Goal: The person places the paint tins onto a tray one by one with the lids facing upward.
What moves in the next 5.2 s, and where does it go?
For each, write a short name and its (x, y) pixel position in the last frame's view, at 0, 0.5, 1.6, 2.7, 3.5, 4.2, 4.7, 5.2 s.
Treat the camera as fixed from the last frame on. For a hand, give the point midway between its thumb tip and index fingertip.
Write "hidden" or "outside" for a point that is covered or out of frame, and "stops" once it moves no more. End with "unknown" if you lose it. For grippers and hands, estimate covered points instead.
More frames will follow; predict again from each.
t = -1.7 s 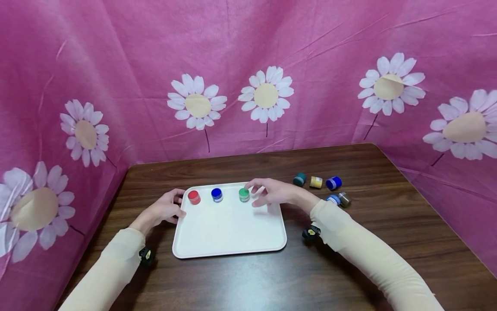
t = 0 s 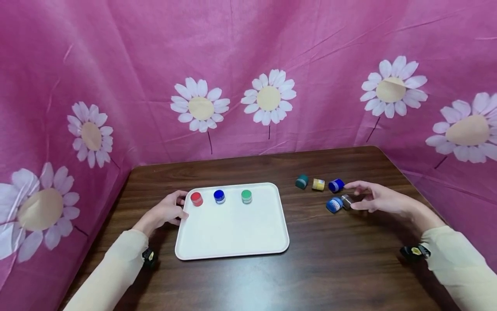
brown-lidded paint tin: (346, 202) (346, 202) (347, 201) (351, 197) (332, 186) (295, 179) (278, 184) (272, 184)
right hand: (356, 198) (353, 205) (351, 204) (355, 200) (337, 188) (298, 182) (281, 187) (274, 187)

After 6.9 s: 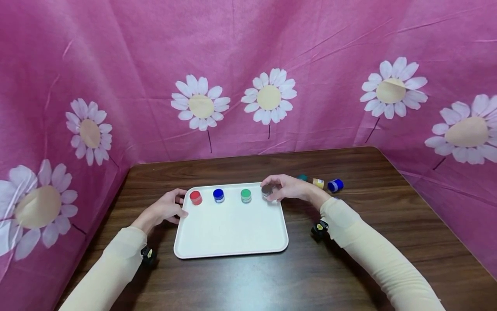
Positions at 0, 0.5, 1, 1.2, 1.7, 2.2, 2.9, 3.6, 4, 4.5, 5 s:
right hand: (269, 194) (268, 196) (268, 197) (267, 197) (267, 197) (267, 197) (270, 193) (297, 173) (308, 172) (303, 176) (299, 181)

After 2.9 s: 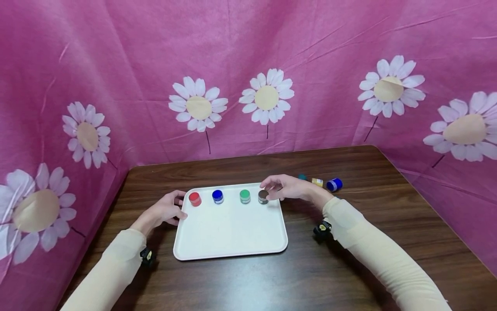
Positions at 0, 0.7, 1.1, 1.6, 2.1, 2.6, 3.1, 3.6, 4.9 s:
dark green paint tin: (302, 177) (302, 177) (302, 177) (302, 177) (299, 181) (294, 186) (289, 190) (287, 190) (283, 187)
right hand: (269, 194) (295, 173) (306, 172) (302, 176) (298, 181) (295, 190) (289, 196) (287, 197) (286, 191)

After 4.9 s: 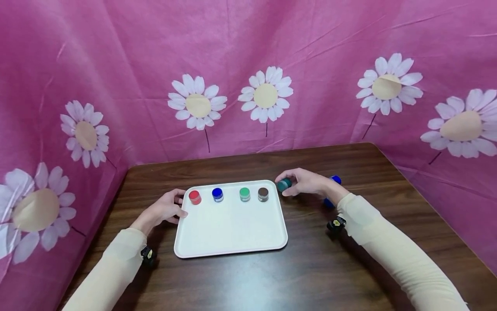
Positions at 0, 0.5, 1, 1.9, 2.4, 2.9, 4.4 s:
dark green paint tin: (283, 185) (274, 179) (259, 176) (221, 194) (206, 206) (197, 222) (197, 227)
right hand: (285, 189) (274, 184) (259, 181) (222, 198) (207, 212) (198, 226) (197, 228)

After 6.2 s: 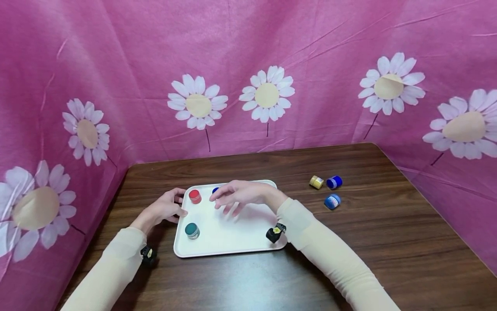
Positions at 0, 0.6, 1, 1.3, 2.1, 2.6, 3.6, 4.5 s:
yellow paint tin: (316, 182) (316, 182) (316, 182) (316, 182) (316, 182) (316, 183) (313, 183) (305, 184)
right hand: (218, 205) (264, 176) (293, 164) (309, 163) (313, 176) (316, 182) (312, 182) (303, 180)

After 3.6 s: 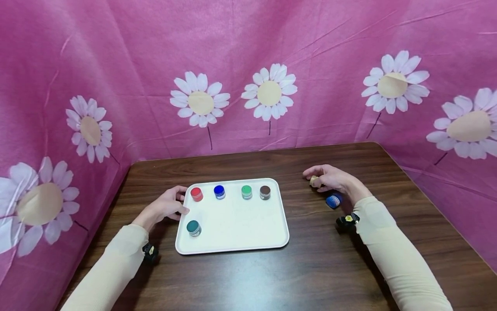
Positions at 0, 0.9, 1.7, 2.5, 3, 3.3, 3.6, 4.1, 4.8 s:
yellow paint tin: (315, 181) (307, 182) (283, 176) (258, 182) (243, 194) (236, 201) (227, 213) (223, 221) (225, 222)
right hand: (314, 181) (305, 178) (283, 178) (258, 187) (242, 200) (236, 208) (228, 220) (224, 227) (225, 229)

